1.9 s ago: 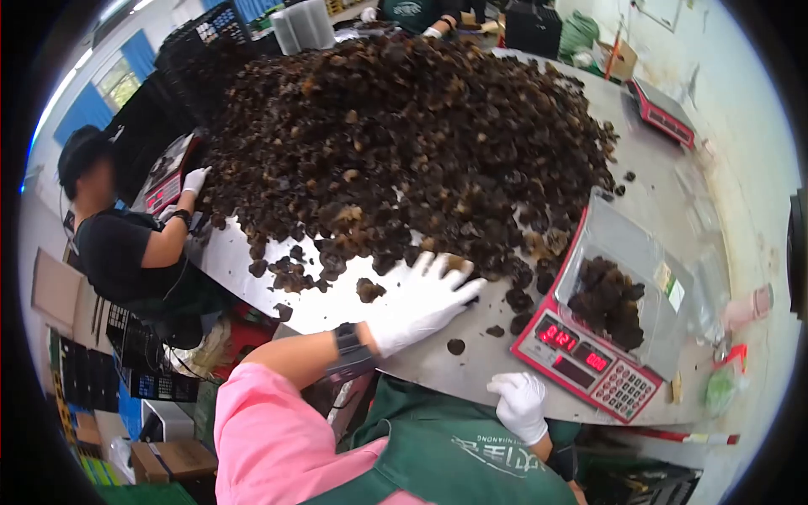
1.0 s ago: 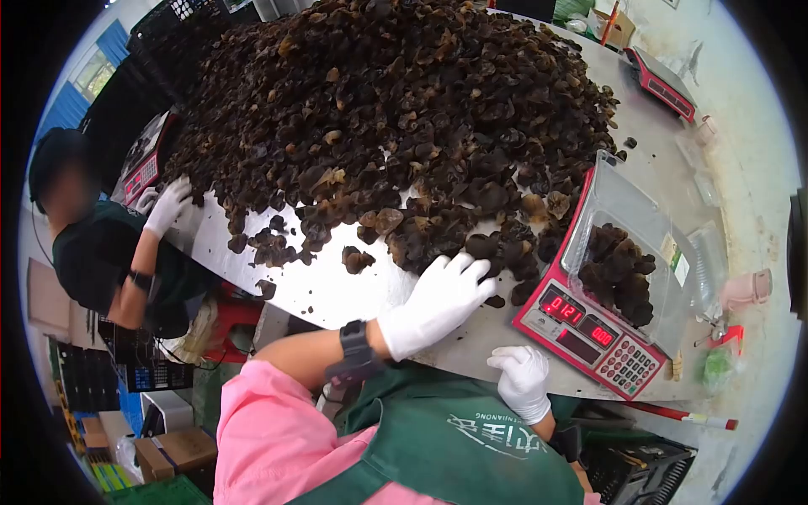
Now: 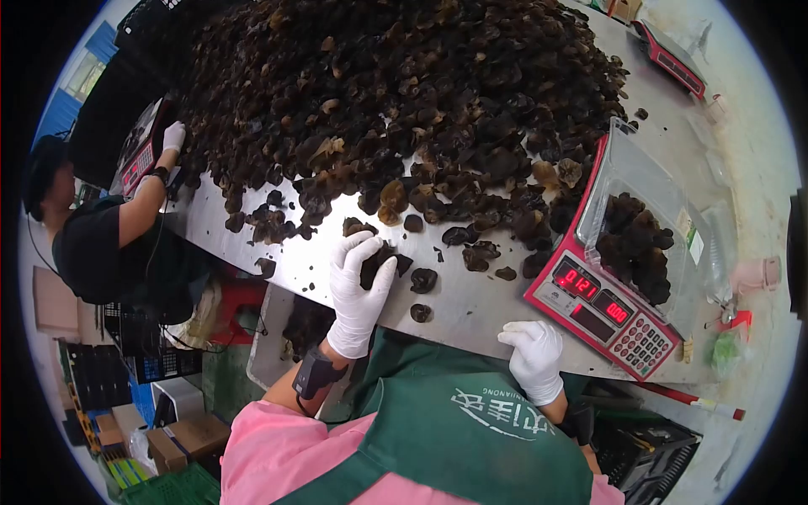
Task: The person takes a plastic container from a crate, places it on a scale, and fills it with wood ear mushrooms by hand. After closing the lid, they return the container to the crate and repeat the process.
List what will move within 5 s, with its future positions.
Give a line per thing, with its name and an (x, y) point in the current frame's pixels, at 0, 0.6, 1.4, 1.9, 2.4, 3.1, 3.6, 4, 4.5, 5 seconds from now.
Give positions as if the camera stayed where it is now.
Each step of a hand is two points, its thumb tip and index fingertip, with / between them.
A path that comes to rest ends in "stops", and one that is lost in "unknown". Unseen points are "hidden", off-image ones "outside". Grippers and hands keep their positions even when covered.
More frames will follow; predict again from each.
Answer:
handful of dark wood ear mushrooms: (379, 263) (438, 277) (667, 251) (658, 248) (649, 250) (676, 251) (647, 241) (647, 241) (647, 241) (662, 252)
left hand: (395, 264)/(383, 243) (454, 288)/(460, 273) (647, 297)/(683, 214) (625, 244)/(662, 211) (644, 230)/(664, 214) (682, 237)/(671, 237) (659, 201)/(659, 198) (619, 205)/(637, 200) (599, 218)/(615, 210) (628, 283)/(660, 261)
right hand: (515, 342)/(504, 339) (520, 359)/(510, 354) (653, 375)/(658, 364) (675, 279)/(689, 242) (672, 277)/(673, 262) (707, 270)/(726, 223) (708, 238)/(693, 239) (710, 230)/(696, 238) (686, 218)/(679, 220) (697, 270)/(698, 266)

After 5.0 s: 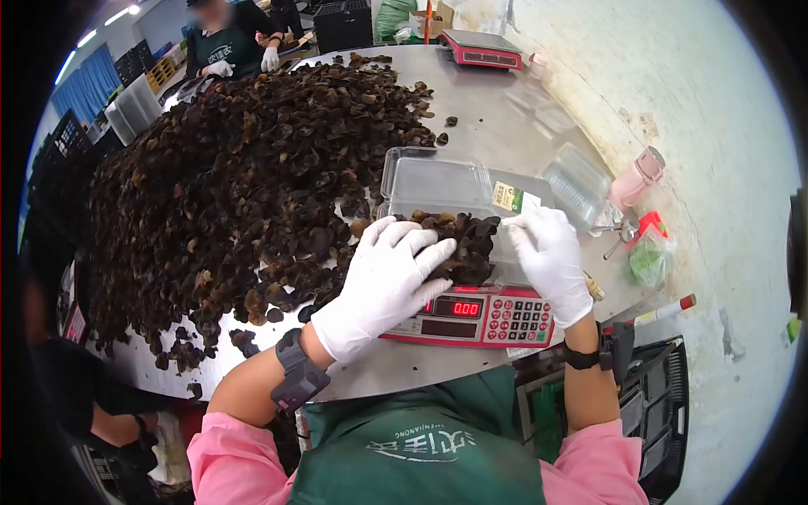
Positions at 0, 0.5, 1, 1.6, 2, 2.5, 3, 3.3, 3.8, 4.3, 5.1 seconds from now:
handful of dark wood ear mushrooms: (448, 242) (450, 244) (449, 247) (433, 252) (433, 252) (433, 252) (442, 244) (433, 249) stops
left hand: (436, 283)/(450, 251) (416, 223)/(424, 203) (441, 277)/(441, 230) (309, 301)/(310, 291) (342, 314)/(341, 300) (430, 254)/(436, 234) (442, 255)/(447, 208) (375, 233)/(381, 210) (342, 255)/(344, 226) (343, 243)/(350, 226) (380, 280)/(373, 259)
right hand: (510, 230)/(512, 226) (488, 232)/(487, 229) (463, 238)/(457, 223) (538, 221)/(529, 216) (516, 216)/(507, 209) (488, 255)/(486, 249) (485, 231)/(482, 230) (489, 204)/(483, 199) (496, 198)/(490, 186) (498, 211)/(488, 204) (503, 155)/(483, 161)

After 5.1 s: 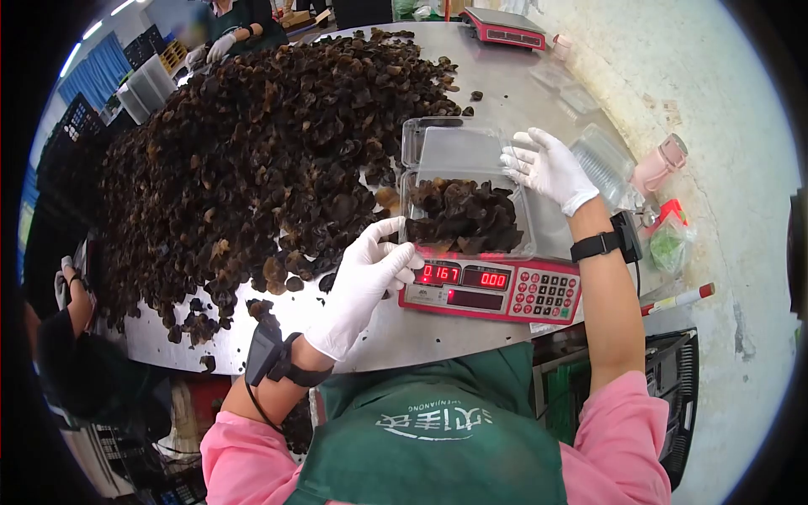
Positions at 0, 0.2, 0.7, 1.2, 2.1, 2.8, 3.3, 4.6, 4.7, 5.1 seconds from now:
handful of dark wood ear mushrooms: (462, 216) (462, 216) (471, 210) (473, 209) (476, 207) (475, 202) (477, 206) hidden hidden hidden
left hand: (410, 245)/(401, 225) (408, 233)/(406, 224) (413, 240)/(407, 220) (416, 240)/(411, 219) (418, 234)/(413, 214) (318, 208)/(320, 185) (438, 174)/(430, 158) (352, 296)/(357, 280) (346, 301)/(348, 284) (284, 312)/(278, 294)
right hand: (532, 128)/(512, 134) (555, 133)/(529, 136) (540, 243)/(536, 218) (540, 252)/(542, 203) (535, 250)/(534, 247) (604, 252)/(591, 239) (518, 287)/(518, 261) (678, 328)/(681, 317) (646, 250)/(644, 240) (598, 187)/(604, 185)

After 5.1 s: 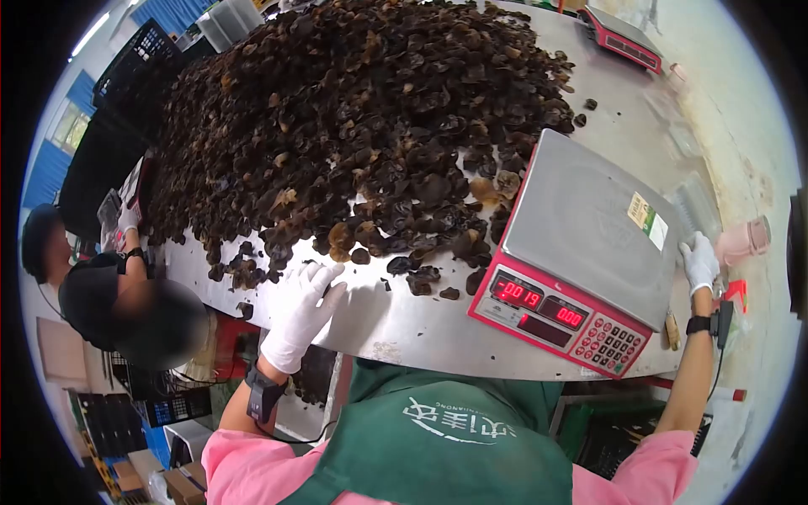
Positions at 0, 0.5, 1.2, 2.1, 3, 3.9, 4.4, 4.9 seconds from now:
clear plastic clamshell container: hidden (646, 212) (585, 221) stops
handful of dark wood ear mushrooms: (414, 225) (411, 234) (432, 238) (585, 250) stops
left hand: (343, 287)/(341, 267) (402, 229)/(405, 214) (433, 260)/(434, 231) (495, 159)/(486, 118) (590, 203)/(606, 192) (520, 239)/(528, 170) (428, 228)/(431, 200) (453, 181)/(440, 176)
right hand: (685, 244)/(691, 243) (645, 279)/(648, 267) (589, 329)/(586, 303) (603, 318)/(607, 286) (624, 320)/(628, 296) (594, 289)/(599, 260) (640, 322)/(644, 292) (641, 328)/(643, 299)

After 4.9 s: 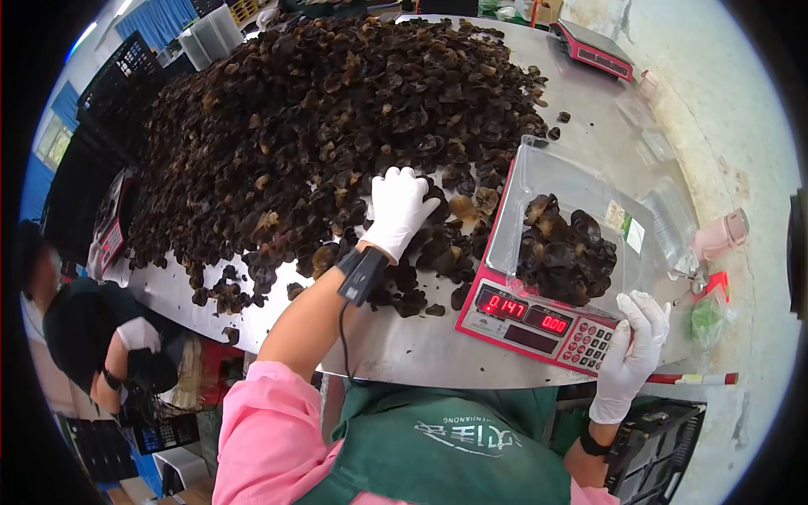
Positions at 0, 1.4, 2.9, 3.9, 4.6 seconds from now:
left hand: (433, 200)/(420, 196) (405, 275)/(406, 264) (342, 264)/(339, 235) (321, 261)/(323, 254) (336, 292)/(332, 271)
right hand: (625, 327)/(625, 300) (550, 372)/(539, 350) (437, 296)/(433, 286) (636, 292)/(644, 260) (645, 325)/(645, 294)

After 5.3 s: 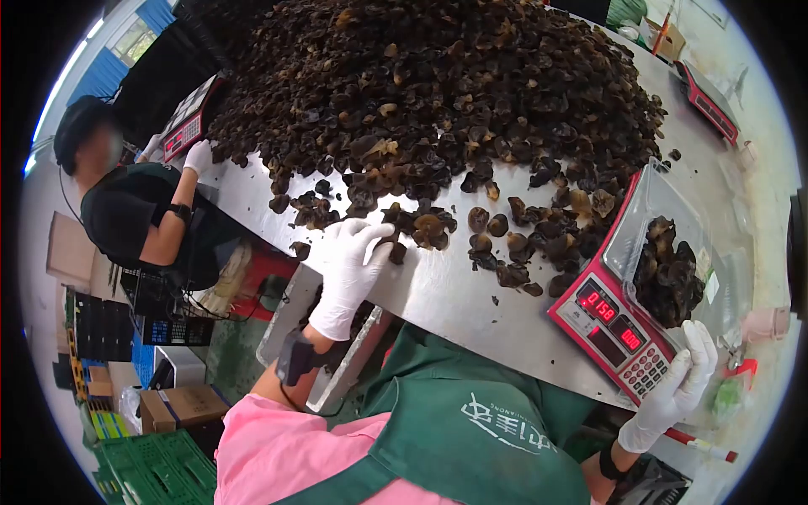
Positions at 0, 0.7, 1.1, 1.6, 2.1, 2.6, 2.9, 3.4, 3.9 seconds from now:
clear plastic clamshell container: (669, 258) (669, 258) (669, 258) (669, 258) (669, 258) (669, 258) (669, 258) (671, 261) (679, 295)
brown wood ear mushroom piece: (385, 242) (513, 198) (565, 198) (648, 221) (682, 234) (682, 234) (682, 234) (682, 234) hidden
left hand: (392, 248)/(390, 223) (521, 189)/(528, 180) (578, 196)/(582, 187) (664, 202)/(669, 193) (665, 190)/(667, 181) (557, 165)/(548, 160) (603, 184)/(602, 177) (629, 283)/(621, 251) (632, 286)/(631, 277)
right hand: (685, 354)/(691, 326) (697, 375)/(707, 354) (703, 396)/(712, 380) (710, 360)/(718, 347) (706, 373)/(715, 361) (704, 369)/(711, 356) (704, 362)/(711, 349) (732, 238)/(709, 228) (693, 354)/(695, 346)

